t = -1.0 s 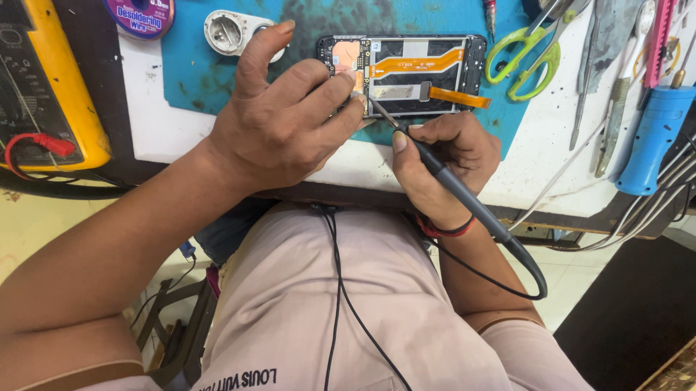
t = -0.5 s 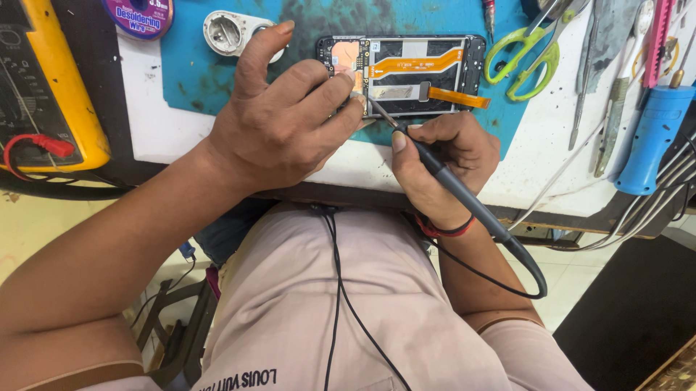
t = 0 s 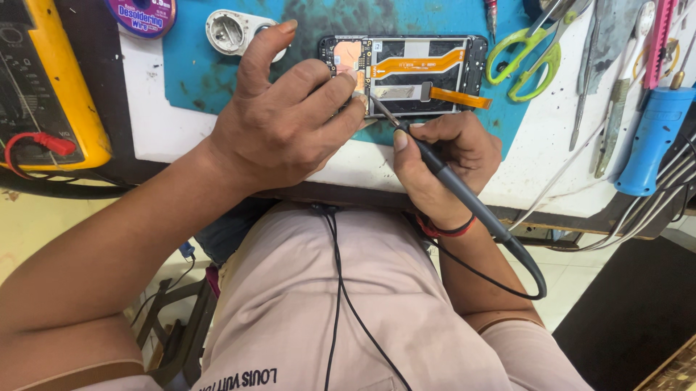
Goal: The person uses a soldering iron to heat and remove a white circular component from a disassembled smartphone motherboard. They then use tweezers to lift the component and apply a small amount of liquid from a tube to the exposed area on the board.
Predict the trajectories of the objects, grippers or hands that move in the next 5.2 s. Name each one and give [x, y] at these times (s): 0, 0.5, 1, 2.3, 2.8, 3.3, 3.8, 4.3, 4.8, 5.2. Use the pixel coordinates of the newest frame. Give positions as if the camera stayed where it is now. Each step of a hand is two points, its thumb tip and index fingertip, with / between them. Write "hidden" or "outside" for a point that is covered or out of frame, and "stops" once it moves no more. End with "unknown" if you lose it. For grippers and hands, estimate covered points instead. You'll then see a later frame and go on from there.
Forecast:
grey soldering iron: [452, 182] [452, 183] [452, 182] [452, 179] [451, 178] [451, 177] [458, 165] [437, 141] [456, 163] [442, 172]
disassembled smartphone: [402, 75] [402, 75] [402, 75] [402, 75] [402, 75] [402, 75] [402, 75] [400, 78] [397, 91] [397, 85]
left hand: [347, 103]/[350, 97] [347, 104]/[347, 99] [346, 104]/[349, 98] [348, 100]/[348, 93] [348, 99]/[348, 92] [348, 99]/[348, 93] [352, 105]/[344, 98] [310, 93]/[325, 84] [332, 102]/[350, 82] [332, 113]/[349, 83]
right hand: [403, 134]/[424, 136] [402, 133]/[423, 135] [402, 132]/[423, 134] [402, 130]/[423, 132] [402, 129]/[424, 131] [402, 127]/[424, 130] [419, 118]/[437, 96] [378, 123]/[453, 59] [433, 120]/[462, 91] [402, 118]/[422, 115]

